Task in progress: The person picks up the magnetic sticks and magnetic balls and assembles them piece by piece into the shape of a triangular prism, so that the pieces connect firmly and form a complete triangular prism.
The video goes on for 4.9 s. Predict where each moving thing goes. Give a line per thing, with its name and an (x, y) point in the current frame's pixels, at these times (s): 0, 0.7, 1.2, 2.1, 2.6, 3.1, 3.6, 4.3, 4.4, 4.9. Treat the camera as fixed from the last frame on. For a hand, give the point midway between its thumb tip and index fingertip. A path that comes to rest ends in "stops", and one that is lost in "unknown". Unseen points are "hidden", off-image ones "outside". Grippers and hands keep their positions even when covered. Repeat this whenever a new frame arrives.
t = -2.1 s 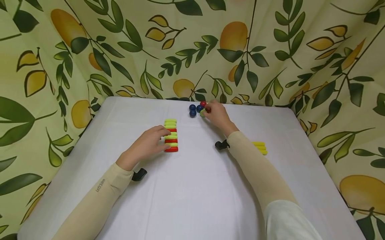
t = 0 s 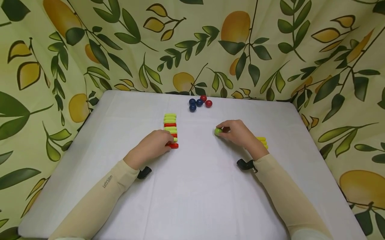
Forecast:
red magnetic stick: (173, 146) (174, 147) (186, 131) (204, 130) (208, 130) stops
left hand: (172, 148) (175, 151) (186, 133) (206, 131) (210, 132) (211, 131) (202, 110) (195, 106) (195, 107) (195, 111)

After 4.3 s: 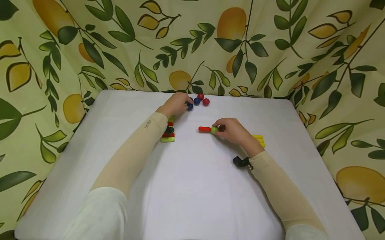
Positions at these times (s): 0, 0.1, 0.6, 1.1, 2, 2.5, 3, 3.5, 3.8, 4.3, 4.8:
blue magnetic ball: (189, 107) (190, 109) (189, 111) (189, 109) (191, 123) (194, 127) (195, 126) (196, 122) (197, 119) stops
left hand: (192, 104) (192, 106) (192, 110) (192, 109) (193, 124) (196, 128) (196, 126) (196, 116) (185, 117) (170, 140) (169, 143)

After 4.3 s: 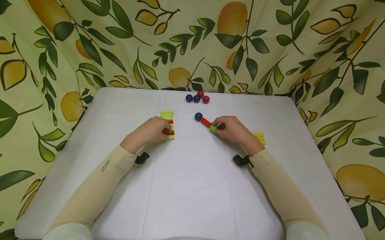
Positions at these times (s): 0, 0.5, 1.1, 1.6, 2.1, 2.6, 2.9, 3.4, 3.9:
lime green magnetic stick: (169, 137) (170, 139) (181, 140) (197, 129) (203, 129) stops
left hand: (169, 138) (168, 141) (180, 141) (199, 132) (206, 132) (206, 131) (207, 130) (207, 130) (200, 108)

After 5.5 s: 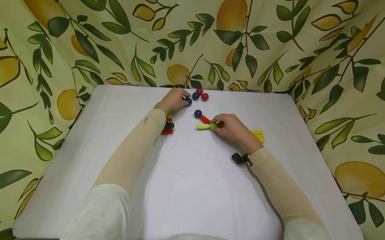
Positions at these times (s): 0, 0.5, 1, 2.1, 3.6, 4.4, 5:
blue magnetic ball: (188, 101) (189, 105) (189, 121) (192, 125) (191, 122) stops
lime green magnetic stick: (165, 110) (165, 110) (165, 110) (165, 110) (166, 110) (167, 106) (197, 108)
left hand: (191, 99) (193, 105) (192, 122) (195, 126) (166, 107) (168, 105) (199, 108)
right hand: (215, 127) (214, 127) (214, 128) (213, 128) (210, 134) stops

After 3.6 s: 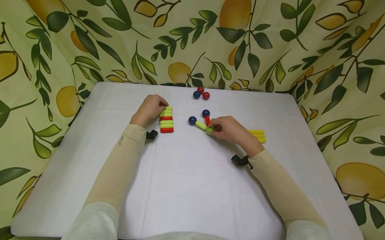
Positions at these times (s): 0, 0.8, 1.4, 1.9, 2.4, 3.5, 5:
lime green magnetic stick: (167, 108) (168, 104) (198, 107) (201, 112) (201, 113) (198, 117) (194, 118)
left hand: (167, 106) (169, 104) (200, 107) (202, 113) (202, 115) (199, 119) (195, 113)

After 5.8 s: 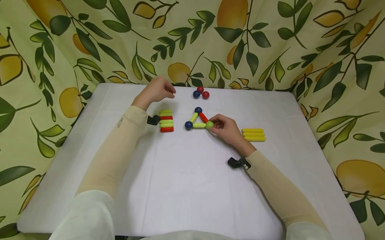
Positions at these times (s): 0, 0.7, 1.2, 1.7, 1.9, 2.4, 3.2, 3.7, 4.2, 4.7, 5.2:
lime green magnetic stick: (166, 111) (166, 110) (170, 107) (187, 99) (192, 98) (198, 101) stops
left hand: (176, 95) (167, 108) (171, 107) (189, 99) (194, 97) (200, 101) (202, 104) (197, 100) (169, 108) (166, 111) (168, 112)

